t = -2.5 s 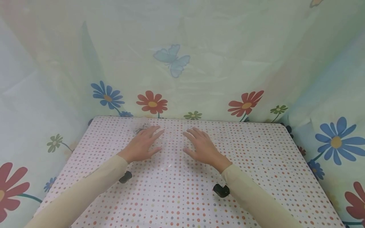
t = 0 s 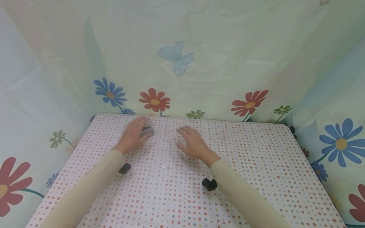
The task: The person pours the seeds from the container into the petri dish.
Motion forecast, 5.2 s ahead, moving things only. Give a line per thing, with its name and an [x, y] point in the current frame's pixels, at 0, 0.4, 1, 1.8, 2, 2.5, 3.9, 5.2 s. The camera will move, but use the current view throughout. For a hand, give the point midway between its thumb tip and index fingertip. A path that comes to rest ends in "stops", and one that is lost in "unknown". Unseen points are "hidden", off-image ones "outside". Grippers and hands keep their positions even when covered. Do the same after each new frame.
left hand: [157, 126] [155, 124] [153, 125] [150, 124] [150, 125] [150, 125] [150, 125] [155, 121]

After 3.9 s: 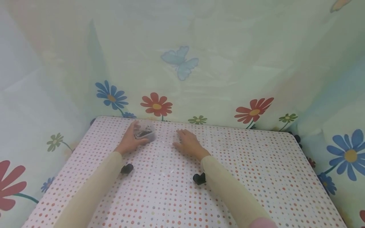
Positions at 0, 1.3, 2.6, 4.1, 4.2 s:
clear plastic seed container: [145, 130] [150, 126] [155, 125] [158, 126] [158, 126]
left hand: [151, 130] [156, 126] [162, 125] [167, 124] [168, 124]

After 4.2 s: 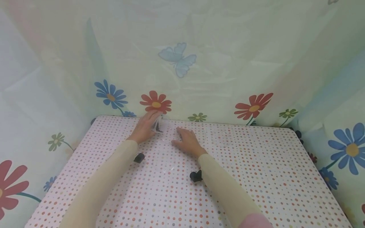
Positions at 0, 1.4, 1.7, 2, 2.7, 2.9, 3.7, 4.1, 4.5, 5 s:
clear plastic seed container: [158, 124] [162, 123] stops

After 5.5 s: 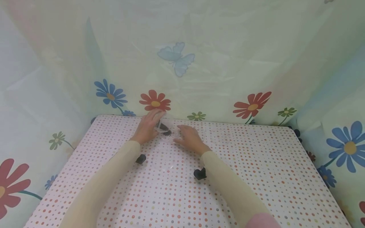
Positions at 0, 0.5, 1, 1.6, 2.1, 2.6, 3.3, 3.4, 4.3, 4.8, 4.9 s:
clear plastic seed container: [164, 124] [167, 123] [172, 123] [177, 123] [184, 124] [185, 124] [186, 125] stops
left hand: [169, 121] [173, 121] [178, 120] [185, 121] [190, 121] [192, 122] [193, 122] stops
right hand: [183, 133] [189, 133] [195, 132] [203, 132] [209, 134] unknown

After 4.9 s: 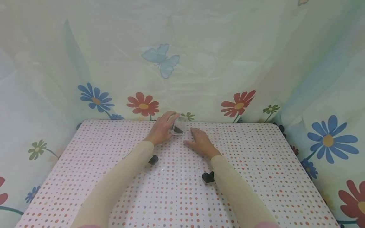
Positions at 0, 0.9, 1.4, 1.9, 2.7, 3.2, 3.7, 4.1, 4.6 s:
left hand: [185, 123] [187, 124] [187, 124] [188, 124] [192, 126] [193, 128] [193, 127] [194, 127] [188, 124]

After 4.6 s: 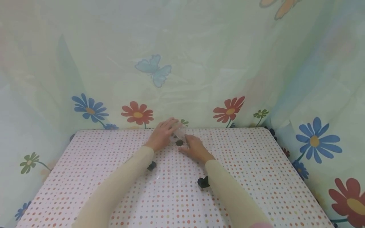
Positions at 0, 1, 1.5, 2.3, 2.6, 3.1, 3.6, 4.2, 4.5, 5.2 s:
clear plastic seed container: [177, 131] [176, 132] [177, 131] [181, 129] [184, 129] [187, 131] [189, 131] [191, 131] [192, 131] [194, 131]
left hand: [183, 130] [181, 128] [184, 128] [189, 127] [191, 127] [195, 128] [197, 128] [199, 128] [200, 129] [202, 129]
right hand: [190, 141] [193, 140] [196, 140] [202, 138] [204, 139] [208, 138] [211, 139] [213, 140] unknown

